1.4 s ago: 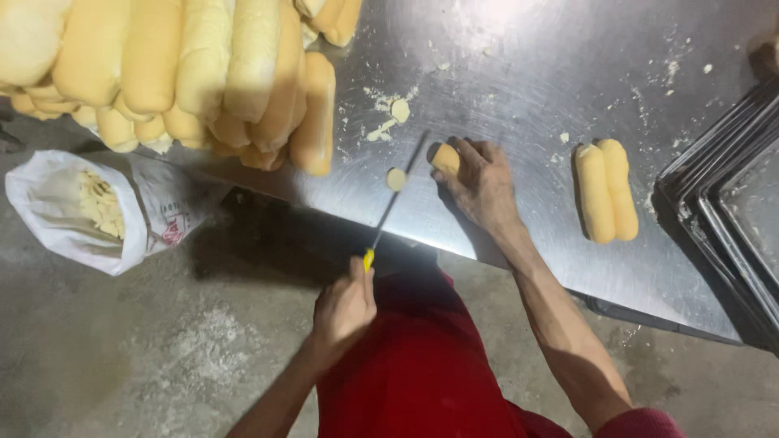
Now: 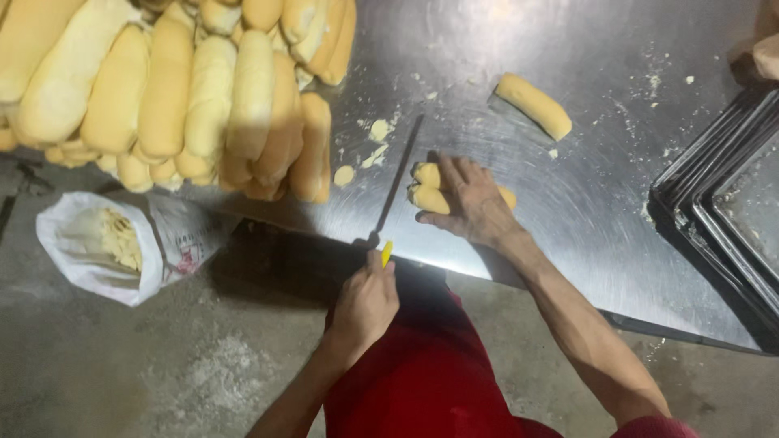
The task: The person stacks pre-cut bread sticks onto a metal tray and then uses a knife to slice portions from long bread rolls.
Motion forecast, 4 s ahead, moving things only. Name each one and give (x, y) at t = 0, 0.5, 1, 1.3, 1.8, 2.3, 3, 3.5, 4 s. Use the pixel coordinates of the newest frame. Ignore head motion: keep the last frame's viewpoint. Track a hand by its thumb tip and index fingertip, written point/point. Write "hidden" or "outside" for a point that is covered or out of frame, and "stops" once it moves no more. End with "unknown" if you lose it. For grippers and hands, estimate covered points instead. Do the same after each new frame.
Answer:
yellow-handled knife: (399, 209) (405, 226) (395, 245) (393, 249) (364, 197) (363, 223) (390, 207) (408, 183) (392, 227)
joined pair of bread rolls: (460, 192) (452, 188) (459, 190) (460, 186) (466, 205) (429, 208) (434, 196) (442, 188) (441, 196)
left hand: (390, 265)/(382, 265) (385, 288)/(379, 277) (390, 289)/(384, 281) (381, 297)/(368, 286) (354, 262)/(344, 266) (351, 279)/(343, 279) (376, 262)/(367, 262) (384, 255)/(375, 243) (375, 266)/(366, 258)
right hand: (421, 222)/(441, 151) (417, 211)/(442, 152) (417, 207)/(447, 148) (417, 207)/(447, 149) (465, 243)/(454, 188) (409, 232)/(427, 152) (442, 187)/(469, 136) (400, 209)/(430, 153) (402, 207)/(433, 152)

